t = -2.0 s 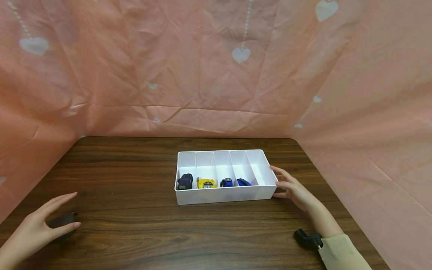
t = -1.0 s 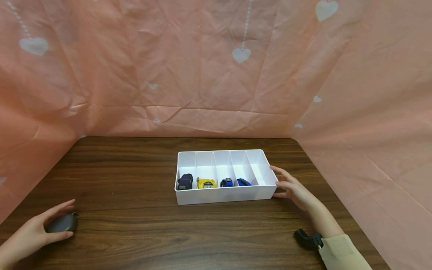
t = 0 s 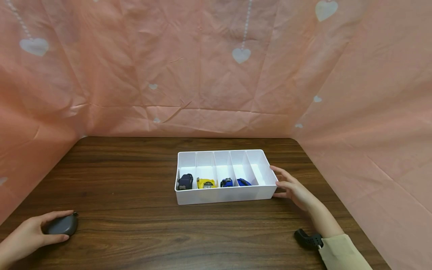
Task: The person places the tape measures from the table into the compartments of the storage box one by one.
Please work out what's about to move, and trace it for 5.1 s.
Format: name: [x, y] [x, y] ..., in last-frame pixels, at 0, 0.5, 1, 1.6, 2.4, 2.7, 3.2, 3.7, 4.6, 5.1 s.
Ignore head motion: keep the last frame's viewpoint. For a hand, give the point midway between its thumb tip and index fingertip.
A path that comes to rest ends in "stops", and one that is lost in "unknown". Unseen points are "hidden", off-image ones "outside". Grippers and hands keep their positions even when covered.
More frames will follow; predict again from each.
dark gray tape measure: [62, 225] [62, 225] [64, 222] [66, 216] [71, 209] [74, 207] [78, 204] [84, 200] [94, 191] [105, 185]
left hand: [75, 222] [75, 222] [77, 218] [81, 212] [87, 205] [90, 203] [93, 199] [99, 196] [110, 188] [120, 182]

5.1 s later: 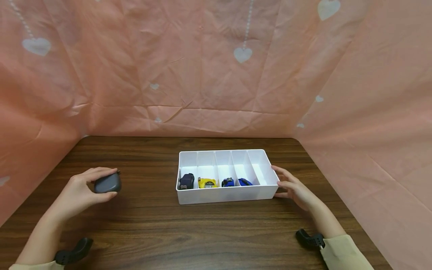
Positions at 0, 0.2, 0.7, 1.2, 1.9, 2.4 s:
dark gray tape measure: [107, 184] [111, 181] [122, 178] [134, 175] [146, 173] [156, 170]
left hand: [122, 181] [126, 180] [135, 176] [147, 174] [159, 172] [168, 170]

